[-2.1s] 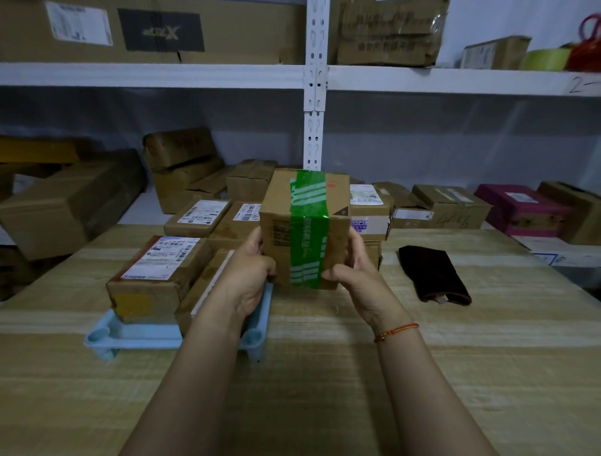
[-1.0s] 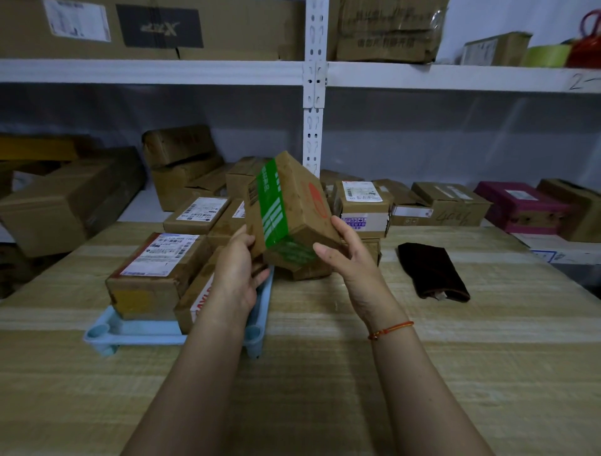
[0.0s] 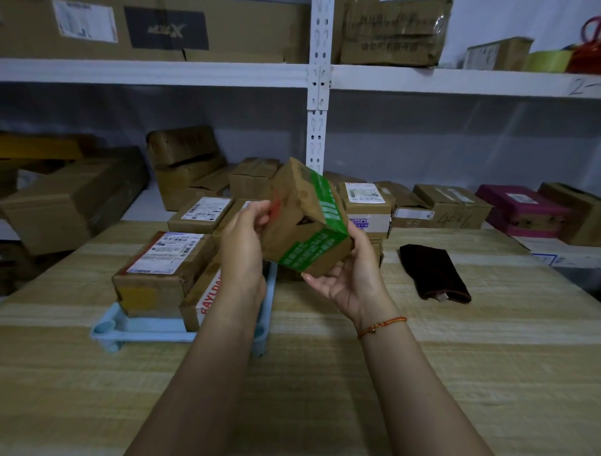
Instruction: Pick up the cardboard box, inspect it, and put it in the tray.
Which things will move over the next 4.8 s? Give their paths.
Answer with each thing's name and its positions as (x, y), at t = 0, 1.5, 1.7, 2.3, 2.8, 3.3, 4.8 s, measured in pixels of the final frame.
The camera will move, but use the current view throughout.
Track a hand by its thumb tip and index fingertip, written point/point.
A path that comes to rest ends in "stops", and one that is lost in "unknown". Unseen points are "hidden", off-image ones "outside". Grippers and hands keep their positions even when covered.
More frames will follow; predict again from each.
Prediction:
cardboard box with green tape: (305, 218) (241, 187) (221, 187) (197, 190) stops
left hand: (257, 205)/(276, 200) (220, 172)/(222, 174) (188, 181)/(193, 177) (148, 167)/(171, 185) (146, 166)/(156, 183) (249, 150)/(246, 158) (332, 213)/(334, 209)
right hand: (339, 221)/(316, 238) (261, 206)/(259, 196) (241, 196)/(234, 182) (218, 209)/(227, 190) (226, 209)/(230, 193) (317, 190)/(325, 186) (382, 224)/(383, 222)

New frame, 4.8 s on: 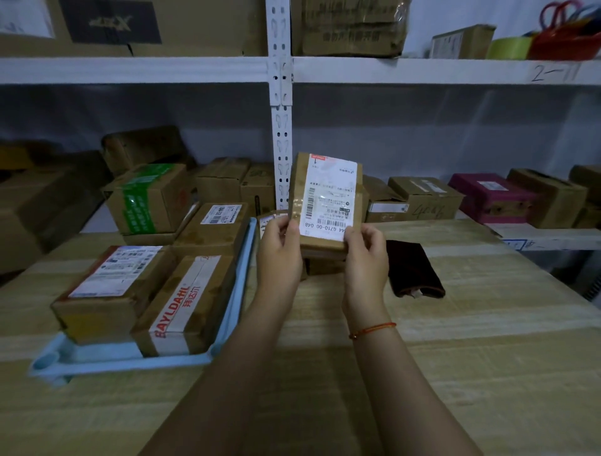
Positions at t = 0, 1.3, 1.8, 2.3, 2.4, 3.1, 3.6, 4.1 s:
cardboard box with purple-printed white tape: (326, 204) (325, 227) (320, 230) (317, 234) (309, 234) (302, 230) (315, 234) (315, 241)
left hand: (294, 218)/(297, 213) (259, 231)/(282, 226) (275, 236)/(284, 235) (298, 234)/(296, 242) (292, 234)/(277, 243) (277, 231)/(267, 232) (267, 234)/(286, 231) (285, 236)/(295, 238)
right hand: (348, 225)/(349, 223) (338, 249)/(330, 248) (362, 247)/(320, 252) (352, 255)/(305, 271) (354, 259)/(323, 274) (287, 274)/(337, 231) (330, 259)/(324, 249) (341, 267)/(325, 255)

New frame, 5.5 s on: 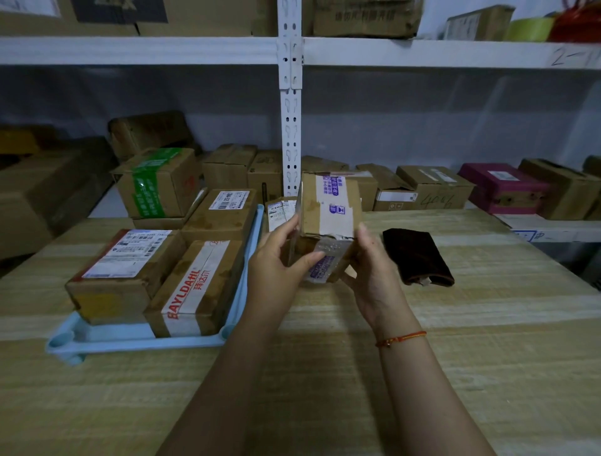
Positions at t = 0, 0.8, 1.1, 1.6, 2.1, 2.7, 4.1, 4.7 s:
cardboard box with purple-printed white tape: (327, 226) (328, 224) (333, 218) (320, 222) (320, 216) (336, 217) (216, 185) (209, 181)
left hand: (319, 253)/(299, 212) (318, 273)/(297, 224) (335, 282)/(306, 221) (314, 225)/(302, 233) (334, 254)/(289, 222) (346, 273)/(310, 231) (215, 196)/(192, 189) (206, 202)/(194, 196)
right hand: (350, 226)/(335, 226) (332, 271)/(345, 220) (331, 272)/(348, 224) (331, 274)/(344, 221) (348, 231)/(337, 227) (340, 245)/(339, 232) (237, 171)/(232, 200) (231, 167)/(229, 195)

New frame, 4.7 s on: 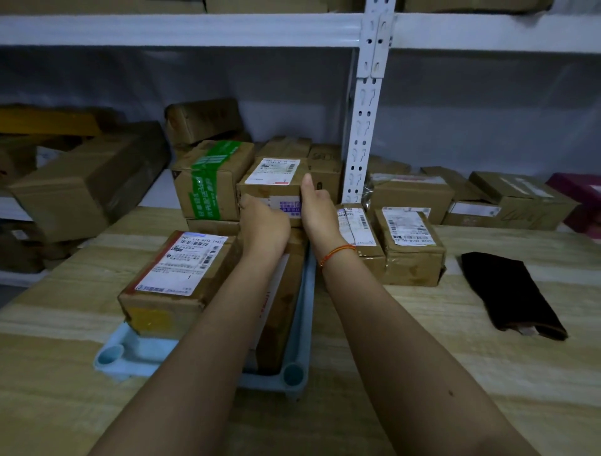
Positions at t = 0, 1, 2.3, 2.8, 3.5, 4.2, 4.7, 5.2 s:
long cardboard box with split white label: (359, 240) (375, 229) (394, 265) (394, 268) (437, 266) (451, 273) (426, 279) (405, 261)
left hand: (268, 209)/(254, 200) (338, 237)/(332, 237) (403, 245)/(341, 249) (398, 251)/(340, 253) (435, 307)/(385, 253) (382, 264)/(401, 270) (371, 260)/(386, 266) (390, 261)/(347, 252)
right hand: (300, 170)/(290, 200) (350, 265)/(410, 230) (405, 299)/(418, 280) (429, 302)/(420, 292) (443, 276)/(424, 271) (463, 292)/(405, 287) (448, 286)/(409, 285) (382, 296)/(441, 266)

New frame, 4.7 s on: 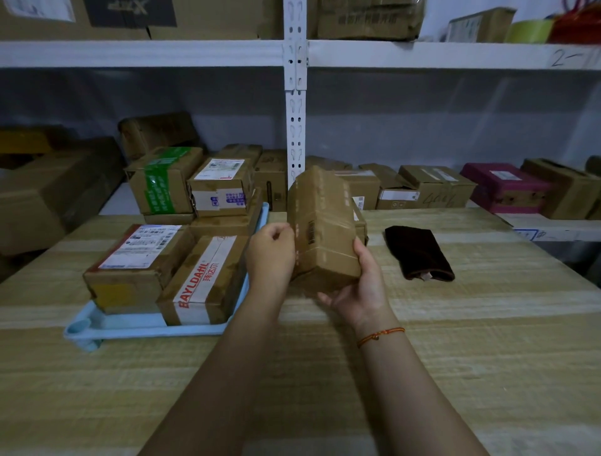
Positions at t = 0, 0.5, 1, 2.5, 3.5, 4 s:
long cardboard box with split white label: (322, 228) (309, 217) (300, 222) (298, 228) (277, 229) (210, 241)
left hand: (290, 223)/(302, 228) (303, 223)/(277, 223) (314, 248)/(285, 226) (266, 219)/(286, 226) (235, 224)/(231, 213) (161, 219)/(171, 212)
right hand: (349, 239)/(326, 245) (301, 251)/(348, 228) (288, 276)/(338, 237) (327, 246)/(325, 245) (304, 247)/(298, 219) (231, 249)/(217, 254)

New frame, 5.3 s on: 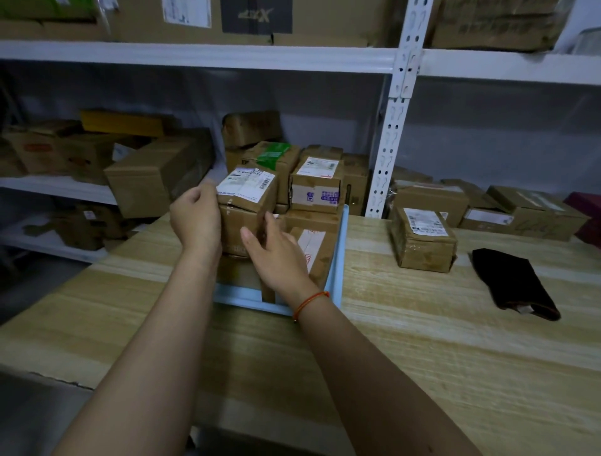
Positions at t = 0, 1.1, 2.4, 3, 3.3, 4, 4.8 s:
long cardboard box with split white label: (244, 209) (232, 209) stops
small cardboard box with clear tape and white label: (424, 239) (423, 237) (413, 225) (412, 228) (412, 229) (413, 236) (404, 235)
left hand: (209, 181)/(222, 196) (400, 223)/(395, 232) (388, 237)/(389, 231) (433, 239)/(395, 224) (417, 237)/(408, 228) (427, 229)/(404, 236) (386, 239)/(397, 241)
right hand: (239, 223)/(259, 210) (451, 235)/(464, 237) (428, 244)/(449, 241) (414, 260)/(451, 238) (437, 246)/(440, 242) (409, 256)/(458, 246) (439, 251)/(465, 238)

